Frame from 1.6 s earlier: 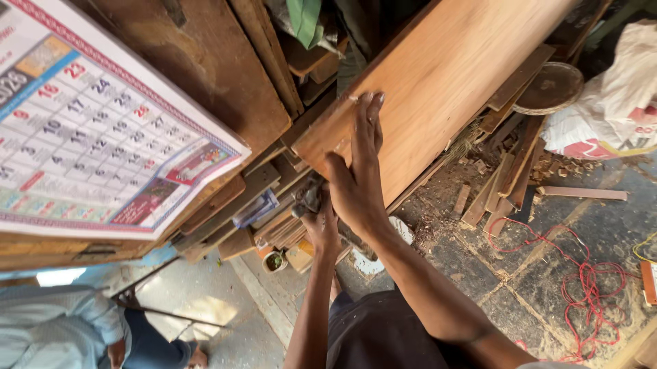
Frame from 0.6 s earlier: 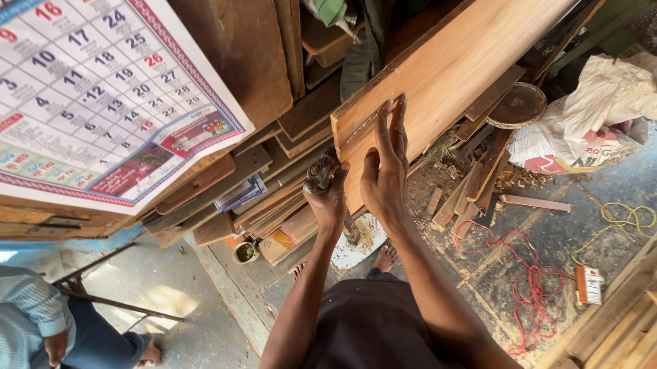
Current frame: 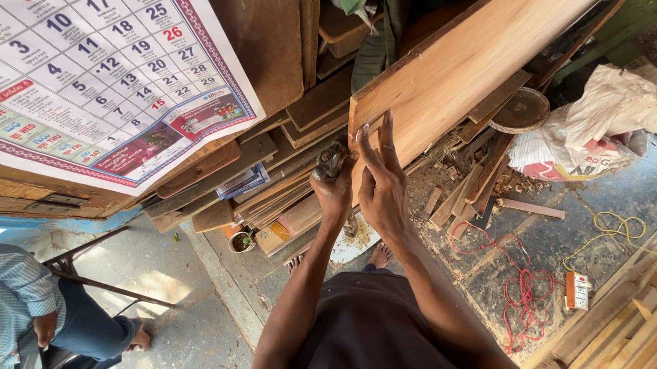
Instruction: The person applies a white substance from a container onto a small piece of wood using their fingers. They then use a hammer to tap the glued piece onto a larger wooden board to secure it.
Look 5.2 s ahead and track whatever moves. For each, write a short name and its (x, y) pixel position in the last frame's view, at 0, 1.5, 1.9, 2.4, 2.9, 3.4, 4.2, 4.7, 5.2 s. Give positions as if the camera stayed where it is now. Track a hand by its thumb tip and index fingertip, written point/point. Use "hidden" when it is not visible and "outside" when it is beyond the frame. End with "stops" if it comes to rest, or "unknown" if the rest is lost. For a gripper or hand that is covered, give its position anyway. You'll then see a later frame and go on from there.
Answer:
ball-peen hammer: (331, 165) (333, 164) (334, 171) (333, 168) (337, 168) (335, 170) (337, 169) (338, 169) (352, 181)
large light wooden board: (452, 72) (456, 74) (453, 82) (460, 83) (456, 87) (448, 87) (450, 85) (448, 88) (441, 100)
left hand: (353, 157)/(351, 156) (354, 158)/(352, 161) (357, 160)/(352, 160) (356, 159)/(353, 162) (357, 162)/(355, 164) (355, 163)/(349, 161) (359, 161)/(357, 165) (358, 165)/(349, 161) (352, 176)/(351, 162)
right hand: (372, 164)/(360, 133) (410, 142)/(397, 109) (404, 142)/(405, 105) (404, 142)/(397, 111) (409, 141)/(412, 109) (418, 135)/(410, 127) (414, 154)/(432, 108) (401, 147)/(409, 111) (370, 221)/(391, 187)

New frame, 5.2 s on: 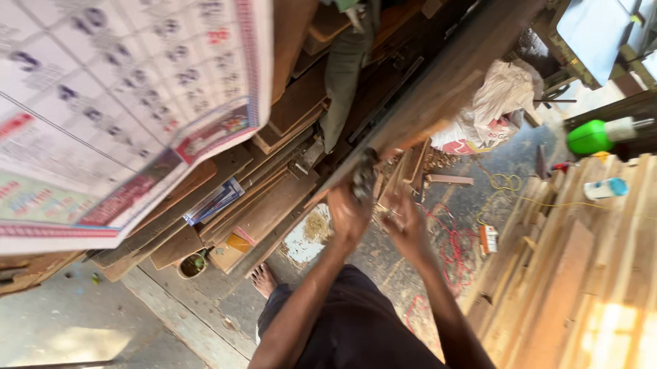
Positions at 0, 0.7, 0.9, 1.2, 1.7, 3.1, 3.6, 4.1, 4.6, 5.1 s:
ball-peen hammer: (363, 182) (392, 230) (417, 249) (452, 211) (460, 174) (464, 173) (434, 166) (412, 171) (418, 167) (426, 217)
large light wooden board: (436, 97) (436, 91) (436, 91) (456, 66) (481, 69) (465, 78) (481, 84) (497, 77) (509, 79) (553, 52)
left hand: (363, 177)/(359, 164) (388, 248)/(363, 203) (405, 210)/(372, 167) (490, 101)/(477, 63) (473, 92)/(467, 79) outside outside outside outside outside
right hand: (382, 219)/(398, 183) (380, 258)/(384, 252) (405, 253)/(403, 259) (445, 214)/(440, 222) (458, 185)/(451, 183) (454, 184)/(434, 185) (429, 178)/(416, 185) (407, 181)/(401, 185) (414, 166)/(411, 166) (426, 220)/(420, 218)

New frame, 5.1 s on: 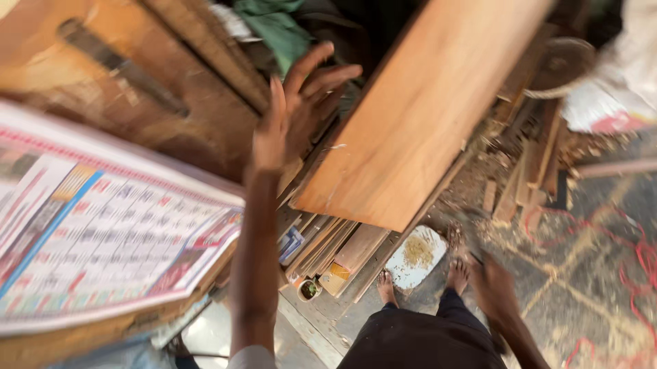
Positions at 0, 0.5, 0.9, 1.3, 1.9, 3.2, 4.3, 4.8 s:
ball-peen hammer: (476, 256) (542, 270) (437, 201) (449, 167) (401, 136) (361, 198) (418, 275) (337, 301)
large light wooden board: (421, 113) (448, 99) (450, 115) (421, 126) (400, 132) (410, 116) (390, 164) (379, 177)
left hand: (291, 94)/(332, 63) (328, 152)/(320, 142) (329, 153)/(327, 153) (342, 188)/(316, 150) (342, 173)/(341, 168) (359, 162)/(357, 151) (350, 196)/(338, 160) (349, 202)/(332, 174)
right hand: (471, 261)/(473, 256) (527, 272)/(539, 276) (434, 211)/(437, 206) (437, 187)/(448, 193) (381, 163)/(415, 158) (390, 224)/(388, 168) (411, 286)/(425, 266) (333, 294)/(326, 270)

